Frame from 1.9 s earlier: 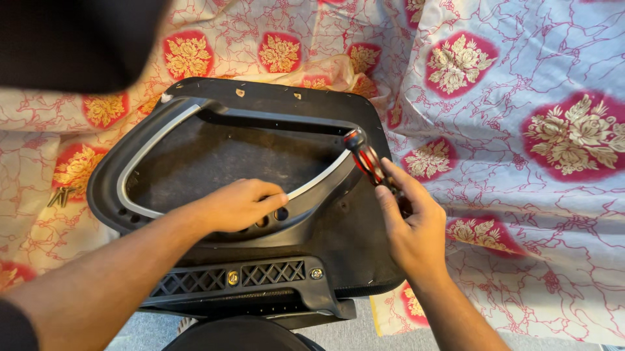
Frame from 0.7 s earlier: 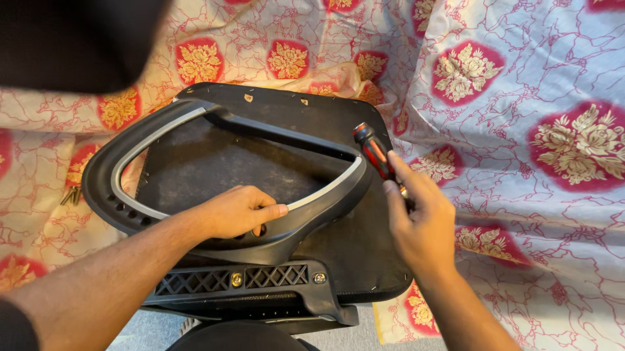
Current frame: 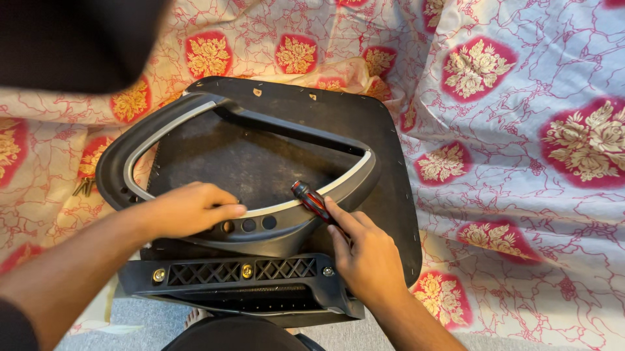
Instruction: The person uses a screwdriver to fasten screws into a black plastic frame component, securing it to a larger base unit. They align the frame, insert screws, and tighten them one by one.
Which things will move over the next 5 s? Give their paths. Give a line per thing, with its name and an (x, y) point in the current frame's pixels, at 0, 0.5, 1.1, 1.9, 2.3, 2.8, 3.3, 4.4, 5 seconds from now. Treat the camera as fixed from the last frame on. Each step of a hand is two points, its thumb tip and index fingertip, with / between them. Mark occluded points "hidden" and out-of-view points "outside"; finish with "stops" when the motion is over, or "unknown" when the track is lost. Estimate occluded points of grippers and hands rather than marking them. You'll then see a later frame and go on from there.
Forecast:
black plastic armrest frame with silver trim: (237, 173) (245, 170) (256, 167) (268, 155) (271, 153) (283, 146) (291, 149) stops
red and black screwdriver: (327, 214) (309, 222) (297, 205) (343, 195) (321, 205) (347, 189) (322, 223) (302, 182) (280, 190)
left hand: (246, 212)/(235, 222) (229, 214)/(217, 221) (255, 212)/(246, 219) (290, 196)/(284, 198) (277, 205)/(270, 209) (293, 201)/(284, 202) (246, 185)/(239, 160) (234, 183)/(210, 153) (234, 180)/(209, 149)
right hand: (332, 231)/(328, 200) (316, 237)/(305, 202) (312, 220)/(299, 191) (343, 215)/(348, 175) (330, 227)/(322, 190) (346, 215)/(346, 181) (336, 235)/(324, 209) (290, 189)/(289, 180) (268, 188)/(264, 182)

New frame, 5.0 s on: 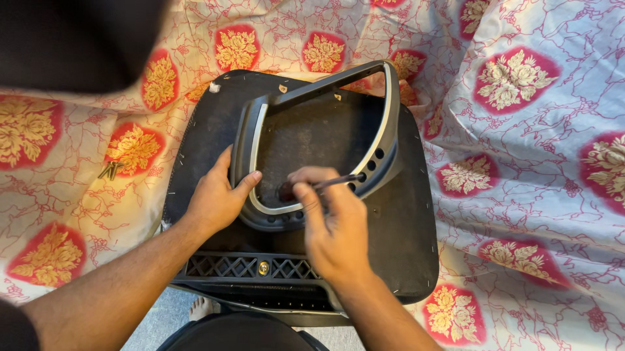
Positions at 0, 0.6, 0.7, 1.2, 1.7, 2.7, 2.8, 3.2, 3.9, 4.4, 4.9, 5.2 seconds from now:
black plastic armrest frame with silver trim: (315, 148) (315, 145) (316, 146) (305, 133) (314, 138) (296, 118) (295, 101) (310, 121) (321, 147) (317, 150) stops
red and black screwdriver: (311, 187) (280, 202) (281, 205) (314, 184) (318, 154) (382, 198) (385, 206) (396, 215) (394, 222) (371, 232) (366, 256) (373, 268)
left hand: (258, 175)/(234, 144) (261, 154)/(245, 140) (260, 135)/(252, 137) (258, 160)/(258, 163) (269, 166)/(271, 178) (267, 118)/(271, 114) (268, 102)/(272, 97) (278, 188)/(286, 161) (279, 218)/(284, 188) (211, 180)/(204, 173) (125, 177)/(124, 174) (121, 175)/(120, 173)
right hand: (299, 184)/(295, 179) (269, 203)/(266, 197) (269, 205)/(265, 199) (307, 185)/(298, 181) (307, 155)/(300, 154) (387, 188)/(379, 175) (394, 196)/(386, 184) (409, 203)/(400, 190) (406, 207)/(397, 192) (379, 206)/(367, 193) (370, 231)/(357, 221) (377, 239)/(362, 229)

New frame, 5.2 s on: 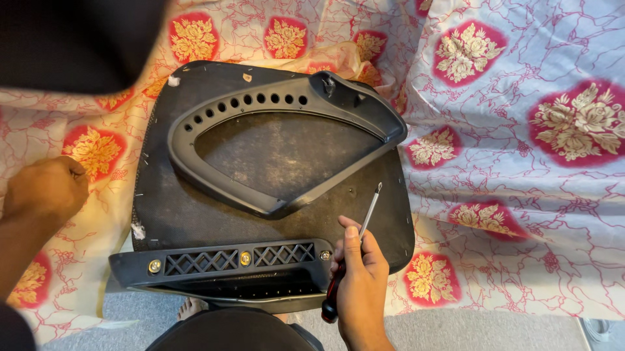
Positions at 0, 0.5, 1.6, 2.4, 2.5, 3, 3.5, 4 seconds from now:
red and black screwdriver: (350, 258) (326, 283) (273, 245) (282, 249) (281, 247) (282, 249) (284, 250) (332, 252)
small dark screw: hidden hidden (238, 172) (243, 176) (244, 178) (243, 180) (245, 185) hidden
left hand: (79, 175)/(77, 173) (77, 150)/(71, 152) (227, 172)/(235, 167) (238, 181)/(250, 184) (239, 182)/(251, 183) (236, 182)/(250, 186) (237, 181)/(248, 188) (268, 190)/(263, 189)
right hand: (352, 230)/(338, 221) (319, 267)/(318, 247) (270, 270)/(272, 228) (272, 271)/(283, 234) (272, 271)/(281, 236) (277, 273)/(282, 240) (280, 276)/(285, 239) (324, 272)/(336, 241)

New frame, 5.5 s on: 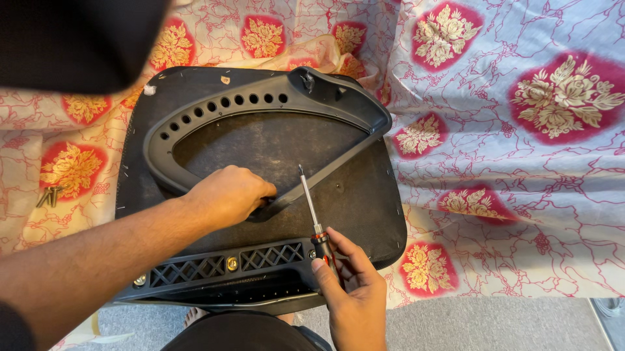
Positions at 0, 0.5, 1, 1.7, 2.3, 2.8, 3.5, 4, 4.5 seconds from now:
red and black screwdriver: (321, 244) (336, 214) (307, 172) (309, 174) (303, 175) (288, 172) stops
left hand: (261, 207)/(268, 199) (252, 207)/(256, 187) (260, 224)/(259, 191) (263, 223)/(261, 194) (262, 223)/(260, 194) (264, 228)/(262, 195) (266, 231)/(260, 194) (267, 233)/(262, 198) (267, 233)/(262, 199)
right hand: (316, 263)/(327, 232) (342, 235)/(353, 206) (312, 159)/(331, 140) (315, 162)/(335, 149) (305, 162)/(324, 146) (279, 164)/(295, 134) (280, 161)/(296, 127) (282, 158)/(292, 123) (279, 169)/(283, 117)

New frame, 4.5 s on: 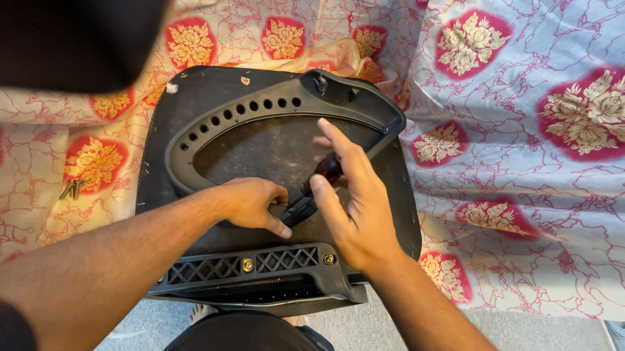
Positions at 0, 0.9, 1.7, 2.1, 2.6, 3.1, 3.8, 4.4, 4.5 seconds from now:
red and black screwdriver: (318, 177) (318, 178) (315, 175) (310, 178) (313, 182) (304, 169) (311, 178) (303, 173) (301, 172)
right hand: (308, 176)/(316, 128) (302, 174)/(318, 133) (307, 175)/(312, 130) (304, 189)/(308, 144) (303, 176)/(315, 137) (293, 171)/(298, 122) (306, 179)/(317, 144) (293, 171)/(306, 148) (290, 174)/(300, 148)

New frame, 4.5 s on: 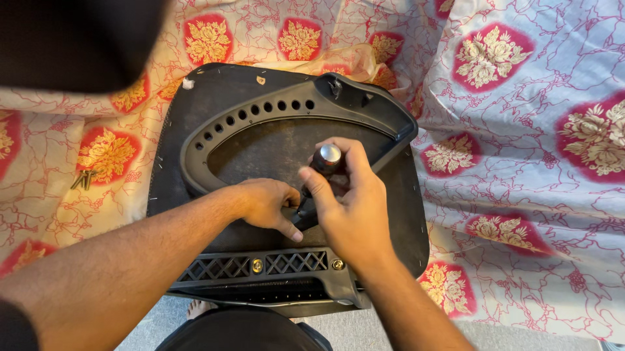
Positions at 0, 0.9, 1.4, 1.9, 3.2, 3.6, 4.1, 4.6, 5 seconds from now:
black plastic armrest frame with silver trim: (299, 149) (298, 148) (296, 150) (297, 150) (300, 149) (315, 150) (322, 147) stops
red and black screwdriver: (316, 174) (321, 180) (323, 175) (335, 180) (427, 208) (410, 215) (389, 223) (382, 228) (382, 232)
left hand: (297, 243)/(292, 206) (299, 244)/(293, 206) (297, 245)/(292, 208) (295, 244)/(291, 207) (332, 228)/(326, 191) (277, 232)/(264, 205) (308, 221)/(296, 200) (95, 172)/(97, 165) (96, 179)/(97, 174)
right hand: (306, 175)/(317, 149) (310, 191)/(305, 140) (313, 178)/(321, 146) (332, 183)/(347, 151) (435, 193)/(487, 159) (419, 203)/(456, 170) (392, 204)/(432, 160) (381, 211)/(418, 166) (384, 215)/(417, 171)

